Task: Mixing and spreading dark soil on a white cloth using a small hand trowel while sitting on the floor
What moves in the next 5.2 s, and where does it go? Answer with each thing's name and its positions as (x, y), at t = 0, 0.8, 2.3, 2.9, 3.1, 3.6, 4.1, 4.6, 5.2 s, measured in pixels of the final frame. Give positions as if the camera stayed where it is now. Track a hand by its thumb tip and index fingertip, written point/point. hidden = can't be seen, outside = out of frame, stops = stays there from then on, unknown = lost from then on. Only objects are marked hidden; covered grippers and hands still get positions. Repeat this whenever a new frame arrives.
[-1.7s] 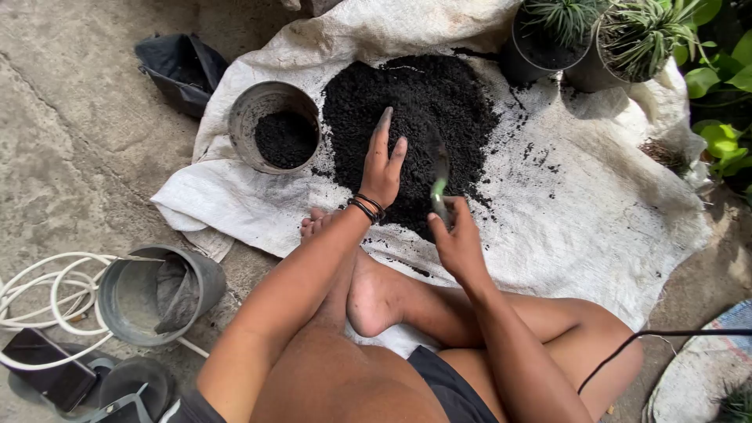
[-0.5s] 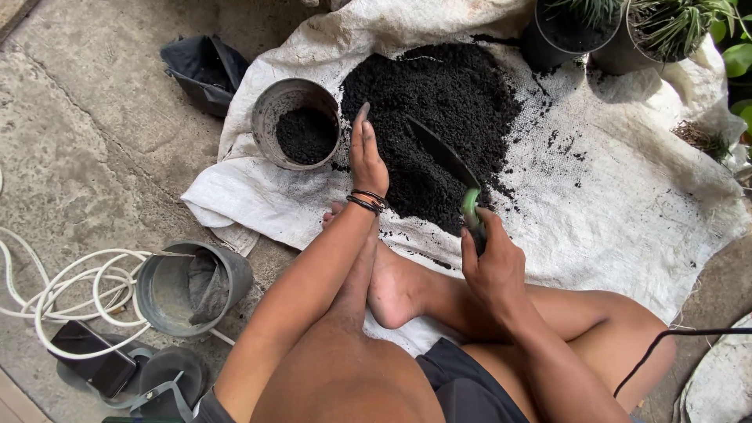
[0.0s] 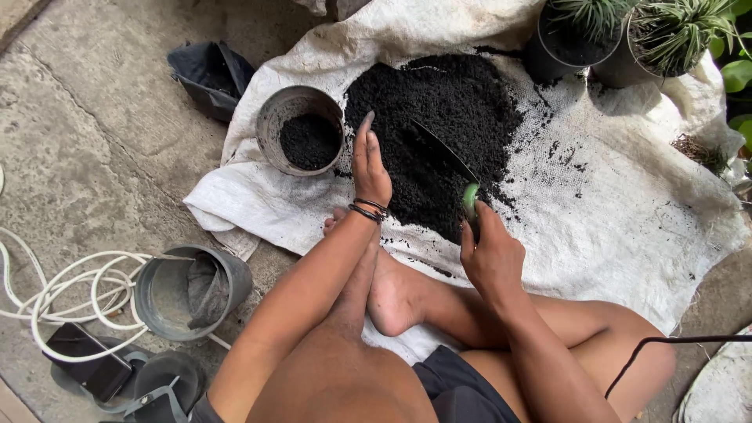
small hand trowel with green handle: (459, 174) (457, 161) (488, 169) (483, 165) (477, 164) (514, 152) (472, 144) (475, 179) (463, 181)
left hand: (370, 135)/(370, 113) (376, 139)/(377, 118) (375, 137)/(375, 118) (378, 132)/(376, 110) (403, 141)/(401, 115) (434, 148)/(426, 116) (429, 110)/(426, 90) (433, 124)/(424, 107) (397, 129)/(392, 111)
right hand: (468, 224)/(476, 204) (461, 205)/(470, 195) (519, 209)/(519, 215) (500, 210)/(518, 195) (494, 207)/(509, 196) (511, 202)/(517, 188) (468, 181)/(472, 175) (457, 215)/(464, 210) (463, 224)/(472, 214)

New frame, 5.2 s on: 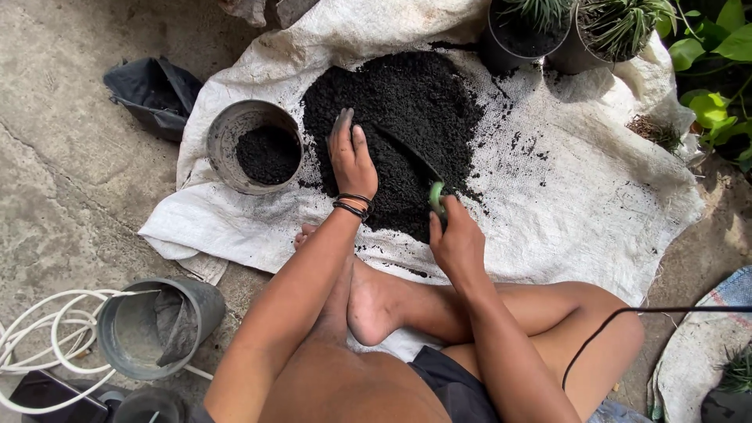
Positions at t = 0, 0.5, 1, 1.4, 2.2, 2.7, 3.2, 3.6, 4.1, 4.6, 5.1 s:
small hand trowel with green handle: (428, 174) (429, 174) (416, 172) (415, 161) (453, 136) (428, 140) (428, 133) (411, 139) (403, 155) (413, 150) (472, 142)
left hand: (357, 128)/(352, 110) (335, 130)/(341, 107) (327, 139)/(334, 115) stops
right hand: (433, 216)/(440, 205) (435, 213)/(441, 201) (425, 214)/(429, 200) (427, 205)/(430, 189) (449, 195)/(456, 168) (432, 196)/(435, 171) (441, 191)/(442, 168) (439, 174)/(436, 163) (430, 186)/(427, 176) (442, 178)/(437, 167) (472, 200)/(473, 189)

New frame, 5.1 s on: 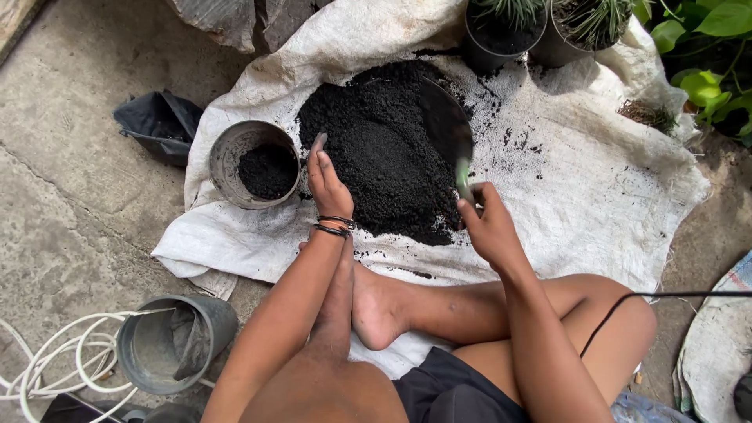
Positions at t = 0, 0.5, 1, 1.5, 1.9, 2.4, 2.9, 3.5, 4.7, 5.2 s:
small hand trowel with green handle: (457, 147) (426, 166) (425, 159) (428, 121) (435, 149) (415, 164) (417, 146) (414, 159) stops
left hand: (321, 153)/(324, 134) (373, 154)/(358, 130) (354, 153)/(341, 135) (351, 156)/(340, 138) (350, 153)/(338, 135) (371, 142)/(350, 123) (359, 151)/(346, 124) (341, 148)/(325, 125) stops
right hand: (464, 204)/(465, 193) (419, 206)/(425, 197) (421, 198)/(426, 189) (440, 160)/(443, 146) (459, 188)/(457, 167) (408, 193)/(410, 183) (426, 191)/(432, 165) (417, 202)/(420, 189) stops

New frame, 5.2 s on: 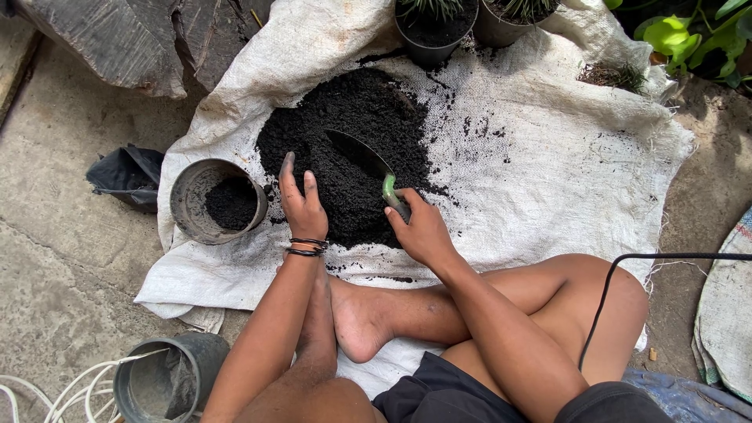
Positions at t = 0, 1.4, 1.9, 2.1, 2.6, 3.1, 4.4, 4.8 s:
small hand trowel with green handle: (378, 170) (370, 172) (364, 181) (366, 181) (385, 162) (387, 166) (385, 167) (413, 198)
left hand: (309, 174)/(294, 155) (301, 175)/(298, 159) (302, 175)/(300, 162) (303, 175)/(301, 162) (304, 175)/(301, 160) (306, 176)/(301, 162) (314, 176)/(303, 158) (329, 175)/(304, 161)
right hand: (389, 213)/(391, 200) (395, 209)/(397, 198) (388, 220)/(389, 206) (389, 219)/(389, 206) (400, 202)/(401, 185) (399, 210)/(402, 194) (408, 206)/(406, 187) (413, 231)/(413, 223)

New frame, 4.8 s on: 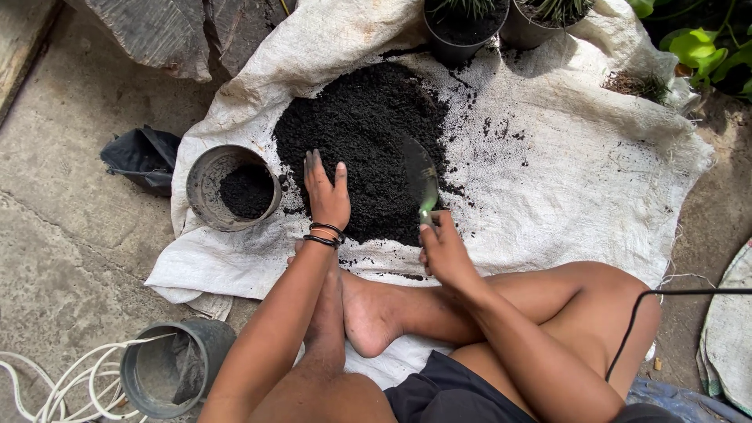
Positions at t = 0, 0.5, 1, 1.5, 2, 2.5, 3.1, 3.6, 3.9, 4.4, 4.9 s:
small hand trowel with green handle: (425, 194) (391, 169) (404, 127) (433, 163) (403, 158) (392, 165) (389, 165) (386, 168) (386, 174) (392, 165) (386, 168)
left hand: (341, 167)/(316, 152) (328, 167)/(321, 144) (338, 172)/(332, 153) (343, 167)/(327, 151) (333, 169)/(316, 145) (327, 169)/(312, 149) stops
right hand: (424, 226)/(424, 218) (403, 218)/(405, 194) (421, 168)/(419, 148) (439, 200)/(438, 187) (424, 204)/(421, 180) (415, 211)/(413, 189) (414, 211)/(413, 192) (413, 213)/(411, 195) (413, 216)/(410, 197) (415, 206)/(416, 191) (413, 207)/(413, 194)

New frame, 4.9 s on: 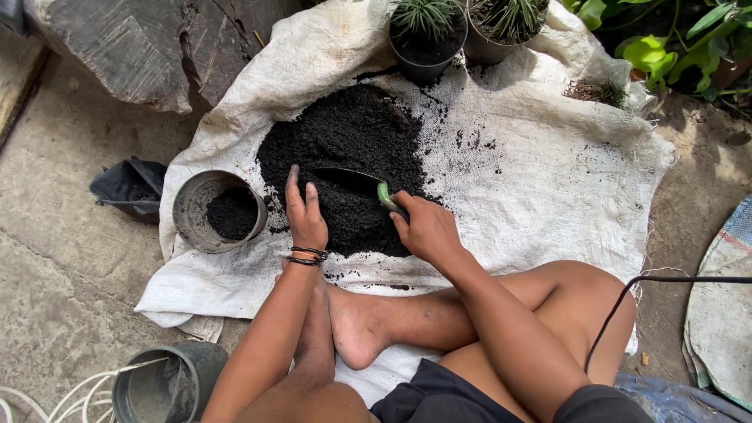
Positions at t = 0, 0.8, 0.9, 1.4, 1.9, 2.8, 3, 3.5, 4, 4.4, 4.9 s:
small hand trowel with green handle: (368, 182) (370, 184) (370, 184) (393, 147) (364, 168) (409, 169) (402, 189) (389, 173) (371, 178) (362, 169) (380, 197)
left hand: (309, 185)/(297, 168) (309, 185)/(297, 168) (309, 185)/(298, 169) (324, 188)/(311, 170) (312, 188)/(295, 171) (317, 187)/(304, 171) (332, 182)/(310, 170) (310, 184)/(296, 162) (305, 186)/(293, 170) (306, 188)/(294, 172) (337, 187)/(320, 165)
right hand: (396, 218)/(395, 205) (396, 220)/(396, 207) (396, 220)/(396, 207) (409, 189)/(413, 174) (402, 193)/(398, 179) (422, 218)/(424, 199) (405, 228)/(408, 218) (403, 218)/(404, 198) (394, 218)/(395, 200) (394, 197)/(385, 179) (379, 234)/(384, 220)

